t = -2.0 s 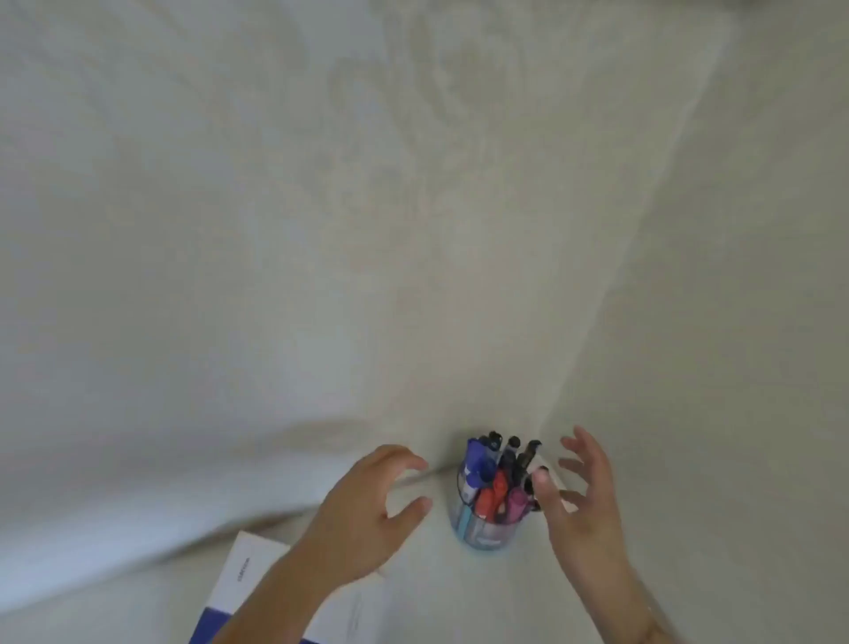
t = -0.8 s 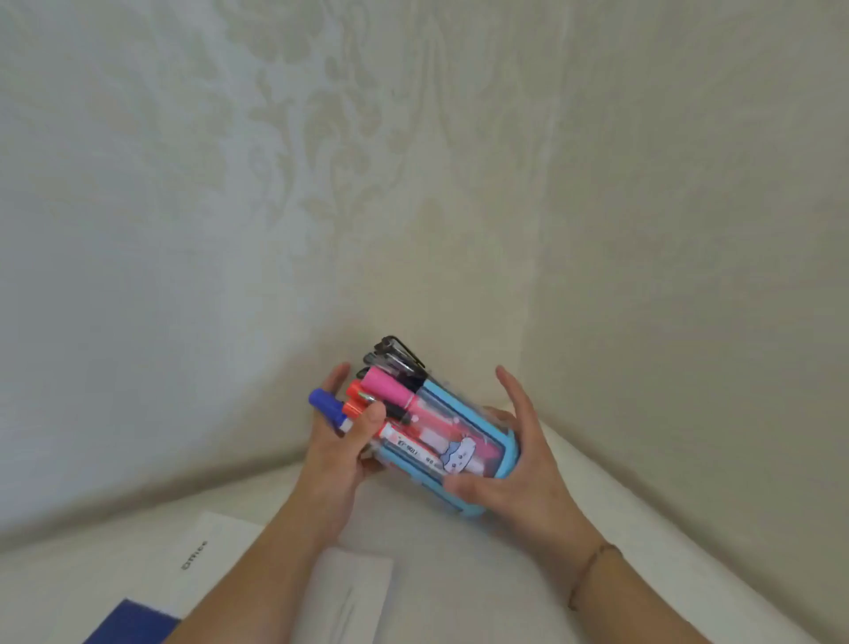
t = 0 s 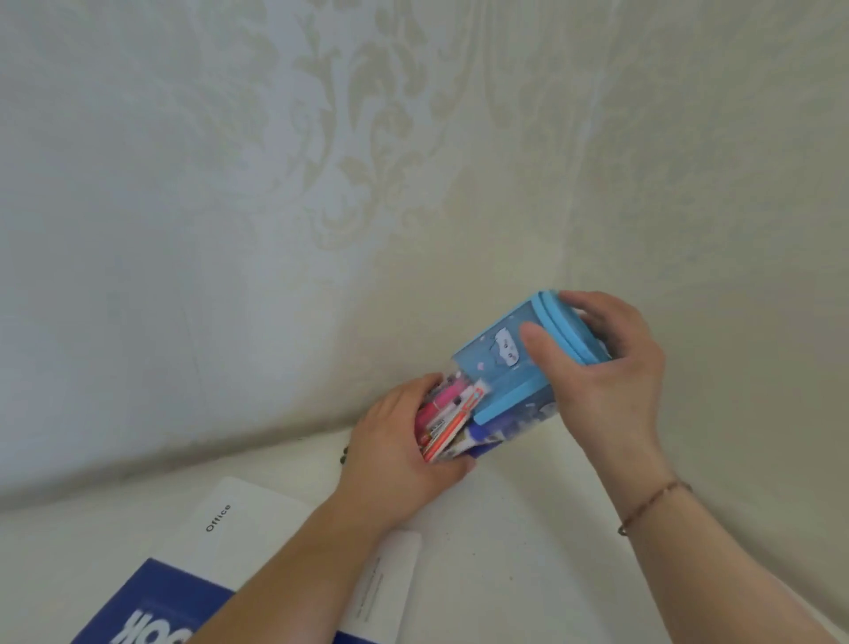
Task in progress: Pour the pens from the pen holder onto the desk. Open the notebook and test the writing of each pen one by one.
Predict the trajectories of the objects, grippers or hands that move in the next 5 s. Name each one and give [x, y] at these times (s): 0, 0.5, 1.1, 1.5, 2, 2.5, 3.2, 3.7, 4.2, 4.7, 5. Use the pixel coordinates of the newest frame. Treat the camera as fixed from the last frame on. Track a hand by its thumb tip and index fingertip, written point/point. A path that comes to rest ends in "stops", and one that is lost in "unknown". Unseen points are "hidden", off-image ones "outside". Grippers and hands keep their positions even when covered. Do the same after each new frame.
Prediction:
blue pen holder: [528, 365] [611, 328] [550, 358] [461, 374] [554, 364] [618, 337] [547, 381] [559, 403] [569, 404] stops
bunch of pens and markers: [448, 414] [419, 432] [361, 447] [361, 447] [361, 447] [398, 446] [389, 465] stops
blue and white notebook: [239, 571] [239, 571] [239, 571] [239, 571] [239, 571] [239, 571] [239, 571] [270, 614] outside outside outside
red-capped marker with red and gold label: hidden hidden [450, 537] [450, 537] [450, 537] [450, 537] [450, 537] [450, 537] [444, 575] [538, 530] [542, 485]
left hand: [476, 463]/[444, 377] [470, 470]/[439, 391] [460, 413]/[439, 370] [496, 434]/[437, 351] [554, 456]/[491, 347] [584, 480]/[566, 439] [440, 419]/[437, 388] outside/[347, 574] outside outside [546, 607]/[525, 503]
right hand: [524, 329]/[554, 299] [651, 280]/[667, 275] [604, 328]/[566, 336] [510, 338]/[447, 377] [528, 353]/[593, 233] [590, 316]/[676, 246] [521, 375]/[579, 338] [543, 387]/[595, 361] [451, 633]/[475, 607] [551, 526]/[545, 499] [564, 505]/[560, 497]

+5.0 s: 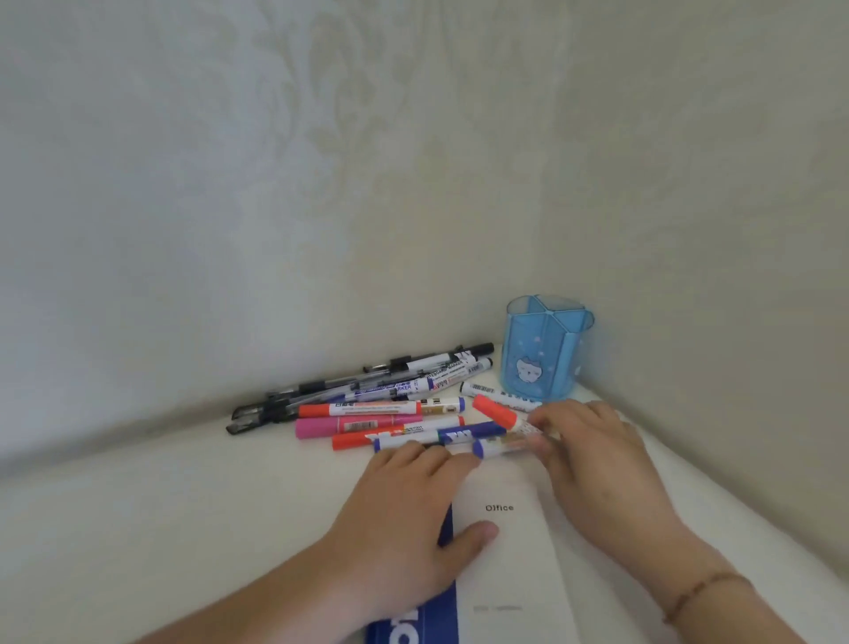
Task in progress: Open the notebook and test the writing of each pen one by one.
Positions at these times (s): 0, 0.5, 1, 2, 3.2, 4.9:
blue and white notebook: [471, 564] [373, 585] [349, 623] [346, 633] [330, 634] [335, 643]
red-capped marker with red and gold label: [515, 422] [547, 450] [491, 525] [480, 508] [538, 452] [378, 631]
left hand: [503, 512]/[490, 433] [293, 341]/[356, 400] [316, 388]/[386, 444] [317, 436]/[367, 442] [304, 421]/[384, 427] [365, 611]/[411, 492]
right hand: [529, 435]/[527, 429] [524, 484]/[515, 480] [450, 558]/[398, 503] [446, 535]/[402, 502] [460, 488]/[425, 417] outside/[391, 600]

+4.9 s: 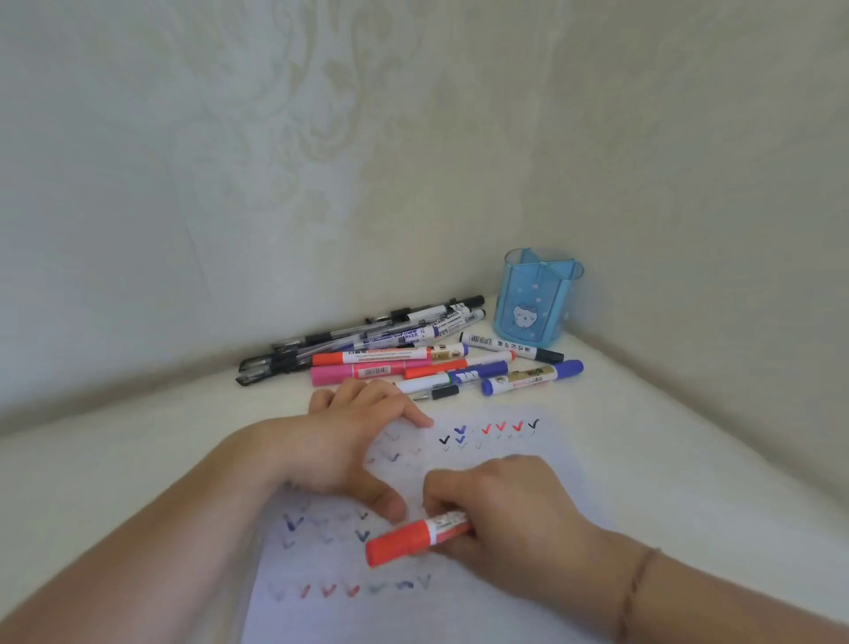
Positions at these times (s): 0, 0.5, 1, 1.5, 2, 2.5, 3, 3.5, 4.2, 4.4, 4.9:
blue and white notebook: [418, 531] [447, 472] [417, 462] [417, 462] [424, 492] [423, 503] [431, 497] stops
red-capped marker with red and gold label: [424, 535] [472, 528] [465, 358] [480, 416] [496, 405] [478, 413] [494, 382] [468, 392] [633, 336] [626, 384] [665, 415]
left hand: [410, 522]/[435, 423] [454, 477]/[427, 443] [457, 414]/[446, 405] [474, 450]/[461, 453] [435, 502]/[415, 445] [433, 496]/[421, 443] [406, 420]/[433, 398] [449, 424]/[460, 381] [425, 416]/[419, 377] [422, 413]/[409, 390] [435, 424]/[433, 394]
right hand: [417, 541]/[440, 506] [446, 504]/[452, 525] [463, 419]/[470, 391] [446, 441]/[485, 439] [441, 433]/[474, 439] [440, 430]/[479, 450] [473, 397]/[495, 400] [472, 406]/[473, 419] [617, 345]/[628, 336] [631, 405]/[653, 398] [546, 403]/[539, 374]

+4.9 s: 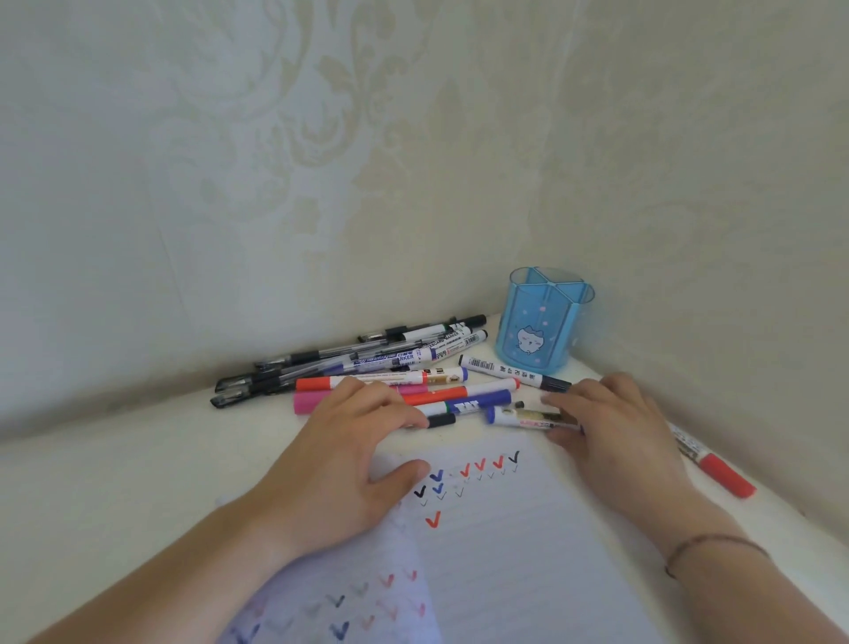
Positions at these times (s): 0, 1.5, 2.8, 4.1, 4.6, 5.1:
blue-capped marker with gold label: [533, 418] [538, 473] [516, 444] [498, 445] [523, 451] [429, 432]
left hand: [430, 464]/[429, 427] [444, 482]/[457, 436] [446, 462]/[456, 428] [421, 452]/[429, 443] [471, 465]/[466, 434] [290, 396]/[294, 394]
right hand: [554, 437]/[547, 404] [520, 449]/[508, 434] [503, 432]/[482, 436] [457, 427]/[464, 452] [445, 465]/[443, 439] [431, 485]/[442, 467]

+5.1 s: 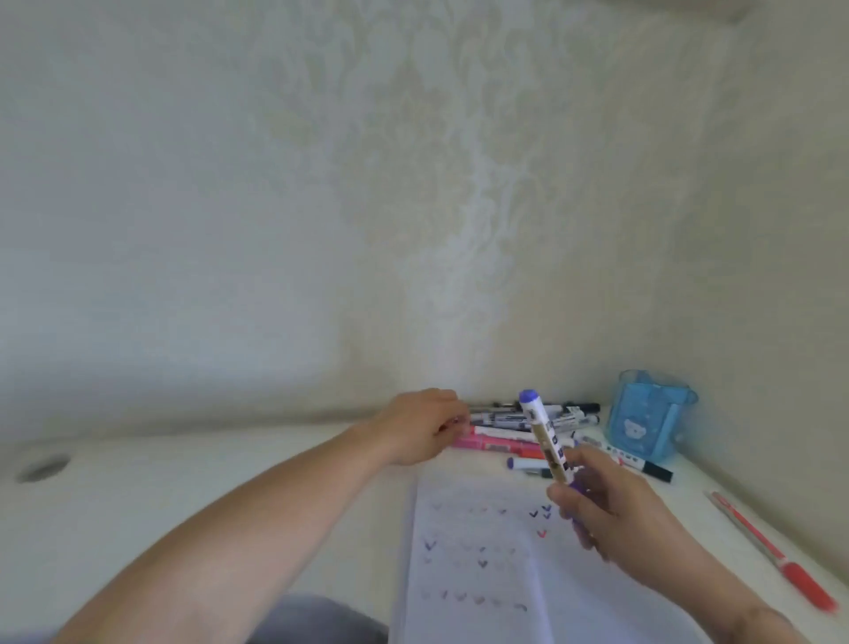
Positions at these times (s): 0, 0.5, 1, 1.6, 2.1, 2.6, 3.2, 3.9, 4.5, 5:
blue-capped marker with gold label: [549, 445] outside outside stops
blue and white marker: [528, 465] hidden hidden [572, 466] [562, 460] [572, 461] [551, 443] [595, 479] [587, 486] [609, 489]
left hand: [460, 426]/[460, 427] outside outside [524, 493]/[525, 477] [541, 477]/[536, 450] [543, 458]/[544, 455] [535, 447]/[518, 427] [548, 472]/[551, 463] [557, 500]/[563, 491] [531, 476]/[554, 454]
right hand: [546, 487]/[553, 480] outside outside [609, 468]/[589, 452] [599, 459]/[592, 448] [544, 460]/[567, 457] [581, 438]/[573, 445] [552, 471]/[561, 470] [561, 469]/[567, 476] [565, 487]/[600, 501]

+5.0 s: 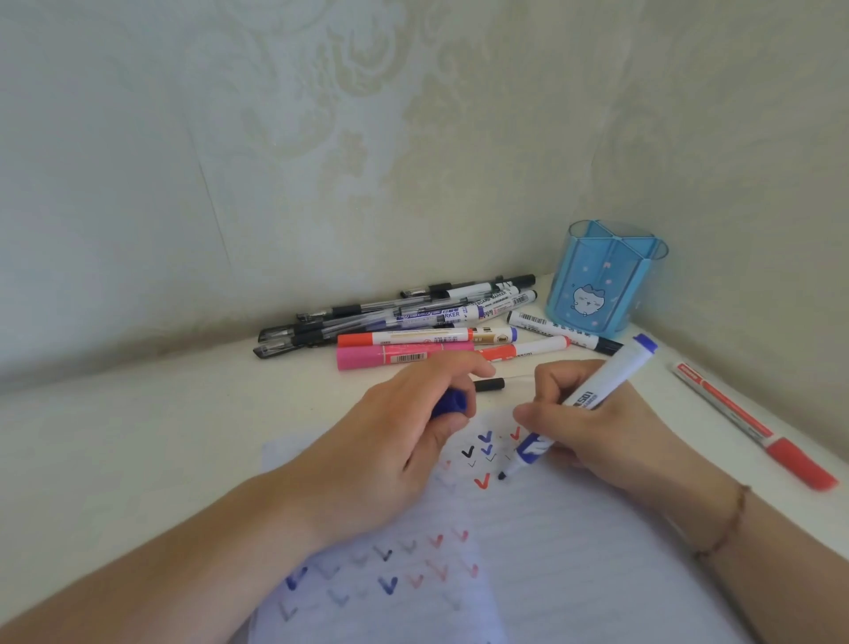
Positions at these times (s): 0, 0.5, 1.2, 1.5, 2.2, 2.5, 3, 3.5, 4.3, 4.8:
blue and white marker: [580, 405] [585, 395] [575, 389] [567, 402] [567, 332] [342, 354] hidden hidden hidden hidden
red and white marker: [515, 349] [515, 349] [515, 349] [515, 349] [515, 349] hidden hidden hidden [501, 355] [514, 398]
left hand: [459, 409]/[495, 369] [485, 420]/[492, 366] [486, 418]/[479, 392] [481, 399]/[491, 363] [447, 375]/[449, 297] [20, 455]/[76, 412] unknown
right hand: [509, 408]/[568, 426] [525, 399]/[580, 413] [530, 397]/[536, 392] [539, 361]/[519, 400] [473, 378]/[474, 381] [378, 353]/[388, 341] unknown

